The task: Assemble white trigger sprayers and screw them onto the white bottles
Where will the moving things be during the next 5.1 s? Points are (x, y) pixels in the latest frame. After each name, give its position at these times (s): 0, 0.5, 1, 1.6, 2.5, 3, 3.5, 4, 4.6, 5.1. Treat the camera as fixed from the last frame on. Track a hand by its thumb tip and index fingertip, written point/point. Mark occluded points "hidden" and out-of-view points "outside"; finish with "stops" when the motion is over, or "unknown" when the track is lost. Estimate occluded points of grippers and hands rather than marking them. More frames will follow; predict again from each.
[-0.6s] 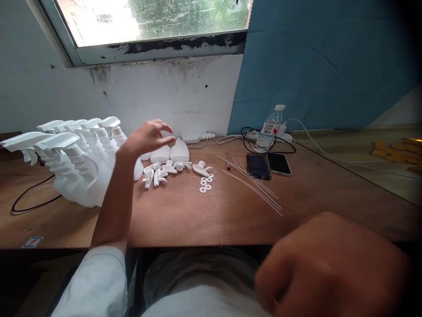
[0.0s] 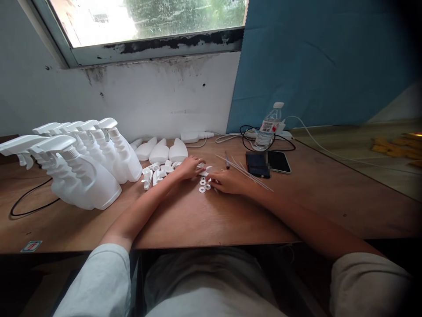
white trigger sprayer head: (204, 171) (204, 176) (206, 196) stops
small white ring gasket: (208, 187) (208, 186) (208, 186) (200, 191) hidden hidden hidden hidden hidden hidden
thin translucent dip tube: hidden hidden hidden hidden hidden hidden (255, 184) (240, 150) (238, 152) (223, 149)
left hand: (205, 169)/(205, 164) (206, 176)/(205, 170) (209, 202)/(207, 188) (203, 201)/(201, 186) (202, 200)/(200, 197) (201, 200)/(203, 193) (202, 202)/(204, 187) (206, 205)/(208, 194) stops
right hand: (211, 182)/(208, 184) (209, 184)/(207, 184) (210, 181)/(208, 182) (208, 195)/(205, 195) (206, 196)/(204, 198) (227, 168)/(227, 171) (242, 181)/(244, 183) (238, 143)/(243, 146) (223, 174)/(225, 175) (207, 183)/(206, 184)

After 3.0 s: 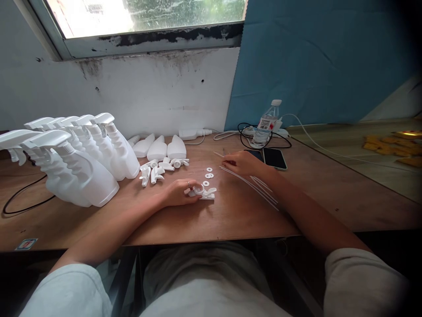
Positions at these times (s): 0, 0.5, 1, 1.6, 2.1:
thin translucent dip tube: hidden (252, 180) (237, 146) (236, 149) (222, 146)
right hand: (224, 165)/(224, 168) (239, 177)/(241, 179) (236, 140)/(240, 143) (220, 170)/(223, 172) (205, 179)/(205, 181)

